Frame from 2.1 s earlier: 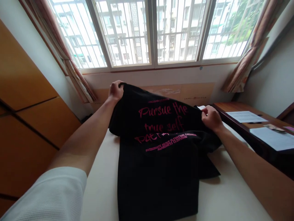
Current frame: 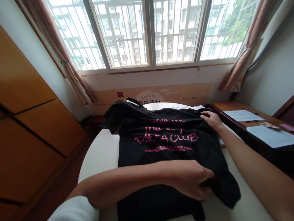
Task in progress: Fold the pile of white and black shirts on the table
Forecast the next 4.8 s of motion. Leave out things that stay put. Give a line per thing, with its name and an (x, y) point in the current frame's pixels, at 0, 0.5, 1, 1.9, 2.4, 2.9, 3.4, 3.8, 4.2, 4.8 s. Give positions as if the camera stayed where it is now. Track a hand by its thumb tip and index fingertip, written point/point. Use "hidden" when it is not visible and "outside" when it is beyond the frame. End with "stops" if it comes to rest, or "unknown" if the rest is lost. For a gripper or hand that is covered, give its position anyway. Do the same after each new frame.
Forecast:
black T-shirt with pink lettering: (165, 150) (169, 154) (170, 152) (169, 145) (165, 145) (163, 149) (167, 151) stops
left hand: (206, 191)/(204, 188) (152, 115)/(154, 114) (136, 113)/(137, 106) (142, 106)/(140, 99) (161, 194)/(163, 183) (134, 190)/(137, 190) (128, 106)/(130, 103) (131, 110)/(127, 104) (132, 114)/(127, 106) (152, 124)/(147, 117)
right hand: (201, 115)/(201, 113) (203, 119)/(205, 110) (186, 116)/(186, 110) (188, 106)/(193, 101) (176, 114)/(178, 111) (177, 115)/(178, 111) (179, 114)/(182, 111) (190, 111)/(196, 110) (199, 114)/(202, 112) (177, 114)/(181, 111)

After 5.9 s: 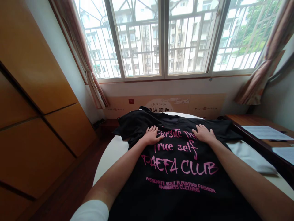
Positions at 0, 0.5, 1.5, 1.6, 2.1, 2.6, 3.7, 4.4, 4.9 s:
right hand: (193, 128)/(196, 125) (193, 129)/(196, 126) (194, 129)/(196, 126) (194, 129)/(196, 126) (194, 129)/(197, 126) (193, 129)/(197, 127) (194, 129)/(197, 126) (194, 130)/(197, 127) (157, 160)/(153, 147)

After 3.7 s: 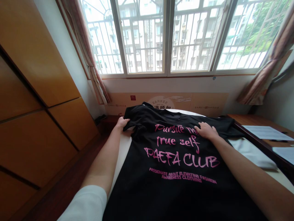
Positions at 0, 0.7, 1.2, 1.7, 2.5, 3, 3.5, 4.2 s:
black T-shirt with pink lettering: (181, 159) (180, 159) (180, 165) (172, 157) (181, 158) (181, 159) (177, 158) (180, 159)
left hand: (131, 120)/(130, 120) (128, 118)/(126, 118) (128, 119)/(126, 120) (128, 122)/(126, 122) (126, 120)/(127, 122) (123, 118)/(126, 119) (126, 118)/(127, 120) (126, 119)/(128, 120)
right hand: (195, 126)/(199, 123) (195, 126)/(199, 124) (160, 151)/(156, 140) (143, 208)/(135, 176) unknown

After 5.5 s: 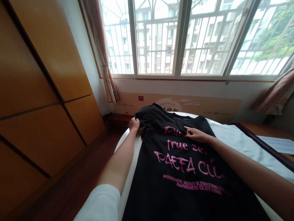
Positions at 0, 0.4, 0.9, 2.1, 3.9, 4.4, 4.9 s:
black T-shirt with pink lettering: (185, 163) (185, 162) (185, 161) (185, 162) (178, 161) (178, 161) (180, 159)
left hand: (137, 119)/(138, 120) (137, 118)/(138, 120) (137, 118)/(138, 119) (188, 112)/(189, 112) unknown
right hand: (187, 136)/(191, 136) (187, 134)/(190, 136) (187, 129)/(191, 133) (201, 126)/(203, 127) (201, 132)/(204, 134) (195, 135)/(197, 132) (192, 133)/(196, 125)

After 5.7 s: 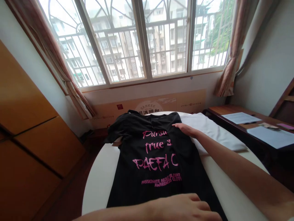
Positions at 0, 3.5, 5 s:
right hand: (174, 127)/(170, 125) (178, 130)/(173, 125) (164, 141)/(165, 131)

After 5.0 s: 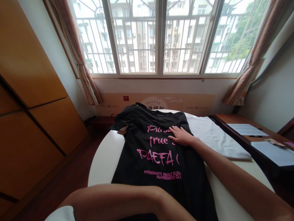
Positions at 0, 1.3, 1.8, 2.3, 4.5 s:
black T-shirt with pink lettering: (161, 158) (164, 163) (164, 160) (164, 160) (160, 153)
right hand: (168, 137)/(169, 128) (161, 165)/(164, 163) unknown

